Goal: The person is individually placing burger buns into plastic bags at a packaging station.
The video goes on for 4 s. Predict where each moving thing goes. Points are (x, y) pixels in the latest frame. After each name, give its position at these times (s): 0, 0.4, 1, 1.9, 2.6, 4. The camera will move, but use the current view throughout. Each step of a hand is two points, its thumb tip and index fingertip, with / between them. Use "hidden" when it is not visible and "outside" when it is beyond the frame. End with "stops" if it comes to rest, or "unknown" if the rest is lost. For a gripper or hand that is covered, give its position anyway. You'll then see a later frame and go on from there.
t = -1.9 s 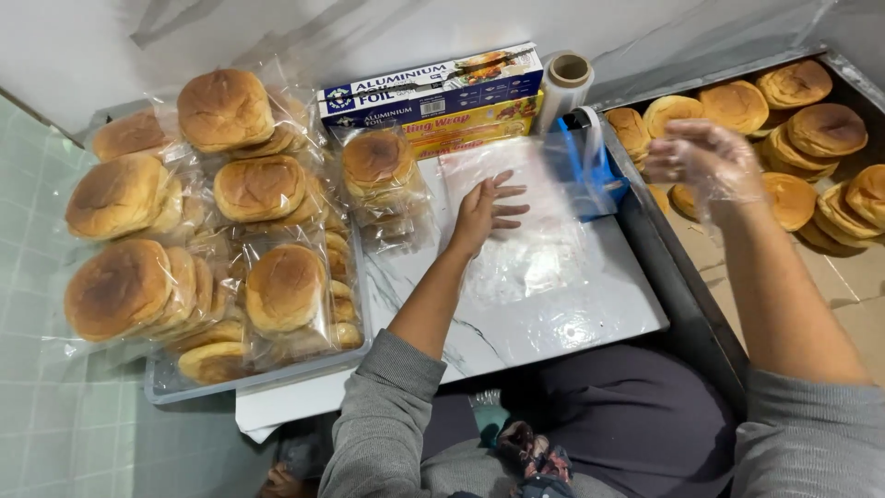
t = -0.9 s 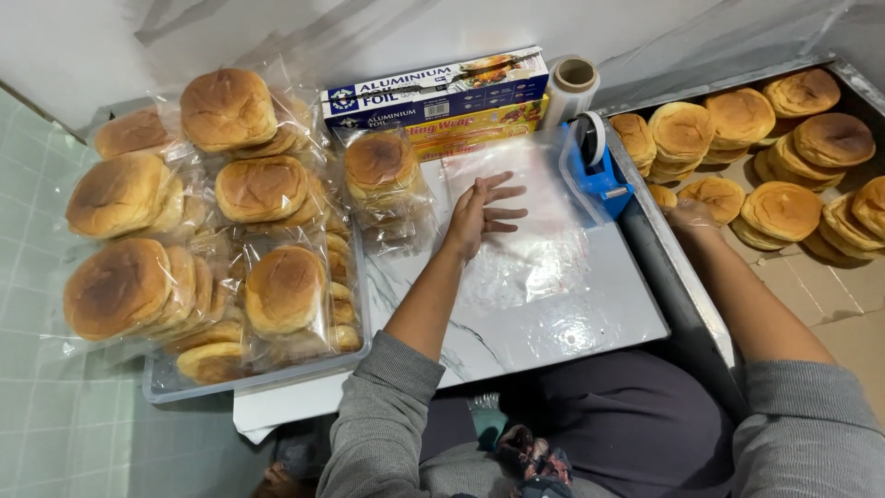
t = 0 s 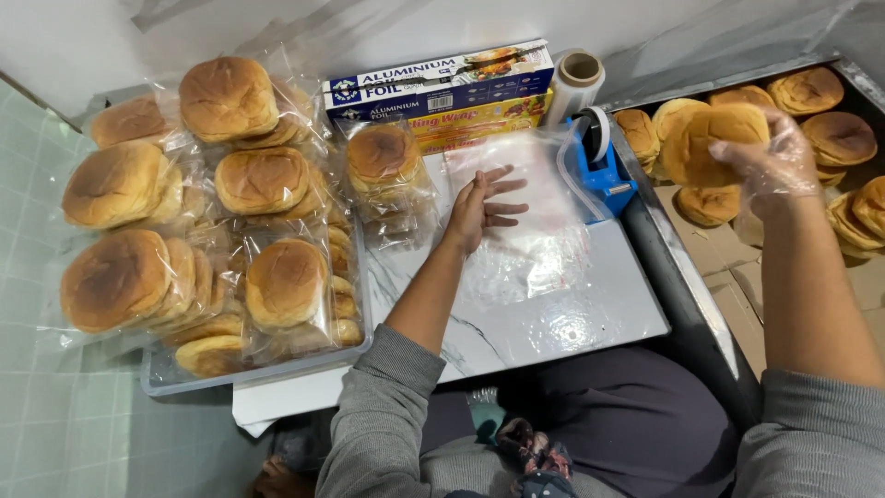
golden burger bun: (714, 144) (607, 180) (572, 221) (543, 216) (536, 215) (545, 206)
clear plastic bag: (539, 187) (530, 199) (565, 225) (558, 220) (555, 217) (545, 193)
left hand: (480, 169)/(511, 167) (479, 171)/(507, 175) (535, 211)/(529, 195) (538, 214)/(537, 200) (537, 212)/(532, 199) (479, 166)/(512, 166)
right hand: (713, 154)/(743, 120) (614, 188)/(622, 147) (575, 212)/(577, 180) (566, 211)/(566, 186) (569, 210)/(569, 189) (573, 191)/(585, 168)

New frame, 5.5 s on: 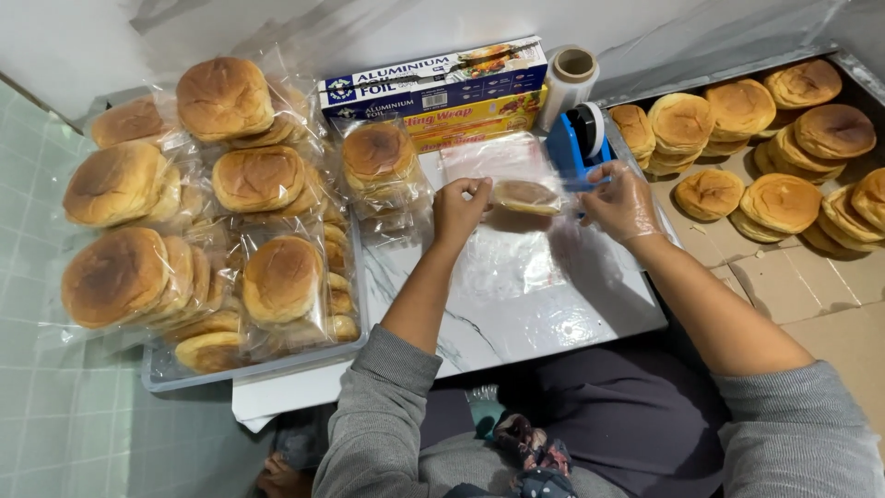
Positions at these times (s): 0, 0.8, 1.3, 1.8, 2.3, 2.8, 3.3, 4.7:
golden burger bun: (524, 203) (523, 201) (532, 201) (535, 192) (528, 197) (531, 218) (539, 229) (365, 136)
clear plastic bag: (528, 199) (524, 201) (530, 195) (535, 187) (530, 192) (532, 221) (538, 232) (369, 138)
left hand: (484, 185)/(480, 204) (491, 203)/(488, 208) (520, 187)/(507, 172) (524, 186)/(516, 170) (531, 202)/(517, 172) (533, 217)/(530, 181) (536, 222)/(545, 184) (396, 132)/(387, 129)
right hand: (585, 199)/(591, 181) (538, 219)/(537, 201) (559, 209)/(561, 197) (543, 202)/(548, 179) (538, 213)/(542, 196) (565, 188)/(574, 159) (569, 189)/(571, 185) (574, 177)/(572, 175)

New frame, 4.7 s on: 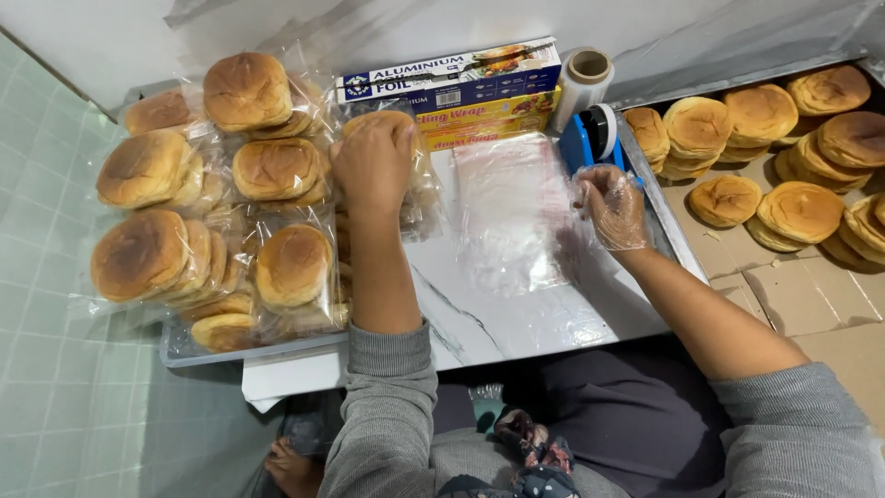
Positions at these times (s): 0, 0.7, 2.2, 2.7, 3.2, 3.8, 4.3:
clear plastic bag: (512, 210) (512, 210) (512, 210) (526, 199) (537, 192) (546, 209) (550, 181)
left hand: (409, 131)/(400, 128) (527, 209)/(538, 191) (541, 251)/(544, 237) (524, 202)/(527, 201) (526, 201)/(523, 201) (559, 221)/(574, 219) (516, 182)/(511, 154)
right hand: (584, 181)/(582, 178) (553, 259)/(546, 221) (577, 229)/(580, 225) (579, 191)/(593, 209) (596, 186)/(590, 176) (594, 184)/(590, 168) (605, 181)/(599, 166)

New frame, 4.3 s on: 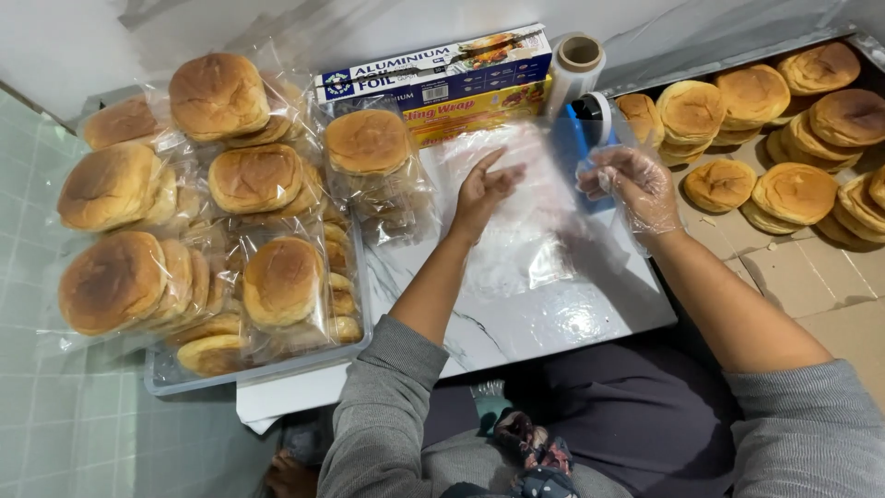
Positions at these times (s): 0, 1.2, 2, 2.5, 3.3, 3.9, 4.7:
clear plastic bag: (546, 173) (540, 180) (542, 180) (545, 187) (554, 191) (559, 207) (576, 228)
left hand: (511, 175)/(504, 146) (527, 188)/(517, 179) (526, 188)/(518, 175) (525, 188)/(520, 184) (540, 202)/(539, 169) (549, 224)/(549, 176) (544, 197)/(552, 173)
right hand: (604, 171)/(596, 155) (589, 180)/(578, 178) (622, 151)/(580, 140) (604, 181)/(558, 169) (610, 181)/(610, 112) (638, 178)/(582, 131) (567, 207)/(530, 177)

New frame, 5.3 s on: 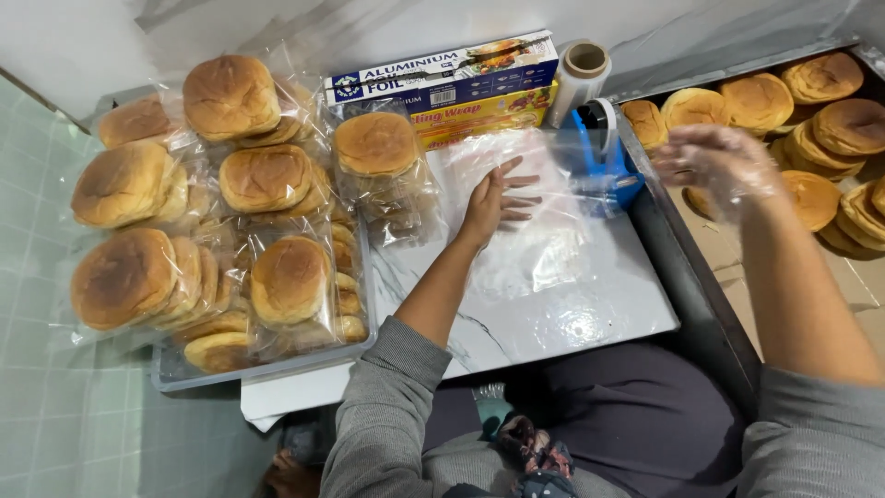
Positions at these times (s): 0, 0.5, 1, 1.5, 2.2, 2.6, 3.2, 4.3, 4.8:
golden burger bun: (698, 202) (698, 202) (699, 190) (684, 203) (597, 161) (609, 193) (576, 196) (550, 211) (551, 207)
clear plastic bag: (546, 180) (536, 178) (535, 178) (537, 179) (540, 184) (555, 196) (563, 206) (563, 215) (569, 207)
left hand: (498, 167)/(520, 158) (483, 162)/(509, 156) (477, 161)/(511, 155) (478, 161)/(511, 156) (488, 165)/(518, 171) (519, 174)/(521, 168) (546, 212)/(534, 174) (545, 210)/(544, 180) (549, 215)/(548, 186)
right hand: (685, 154)/(675, 142) (707, 183)/(746, 162) (684, 197)/(750, 173) (684, 223)/(712, 183) (641, 163)/(641, 126) (606, 198)/(609, 166) (576, 208)/(584, 176) (581, 220)/(588, 191) (571, 219)/(579, 192)

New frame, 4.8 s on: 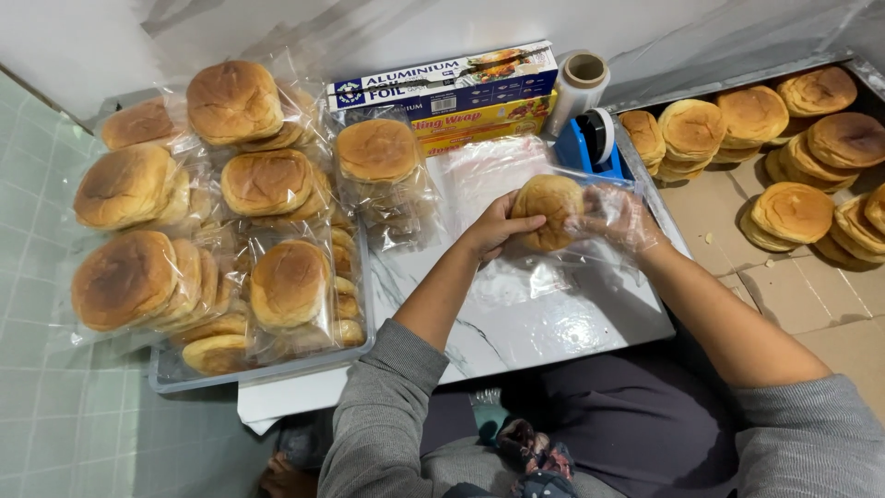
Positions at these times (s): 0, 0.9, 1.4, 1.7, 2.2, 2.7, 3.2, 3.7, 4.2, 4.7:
golden burger bun: (549, 212) (517, 176) (551, 192) (543, 225) (531, 229) (536, 190) (529, 218) (530, 220) (532, 212) (550, 202)
clear plastic bag: (567, 213) (537, 158) (569, 174) (546, 208) (537, 215) (541, 187) (535, 216) (533, 220) (532, 210) (549, 197)
left hand: (547, 220)/(546, 192) (513, 181)/(511, 168) (545, 201)/(535, 175) (525, 188)/(528, 171) (505, 169)/(525, 174) (495, 166)/(504, 159) (502, 192)/(493, 213) (506, 215)/(495, 226) (513, 198)/(503, 213) (546, 218)/(532, 186)
right hand: (569, 225)/(578, 198) (632, 168)/(658, 147) (581, 196)/(601, 165) (561, 216)/(578, 174) (584, 186)/(580, 183) (585, 188)/(589, 183) (586, 207)/(588, 215) (581, 229)/(598, 203) (539, 234)/(545, 208) (554, 207)/(553, 193)

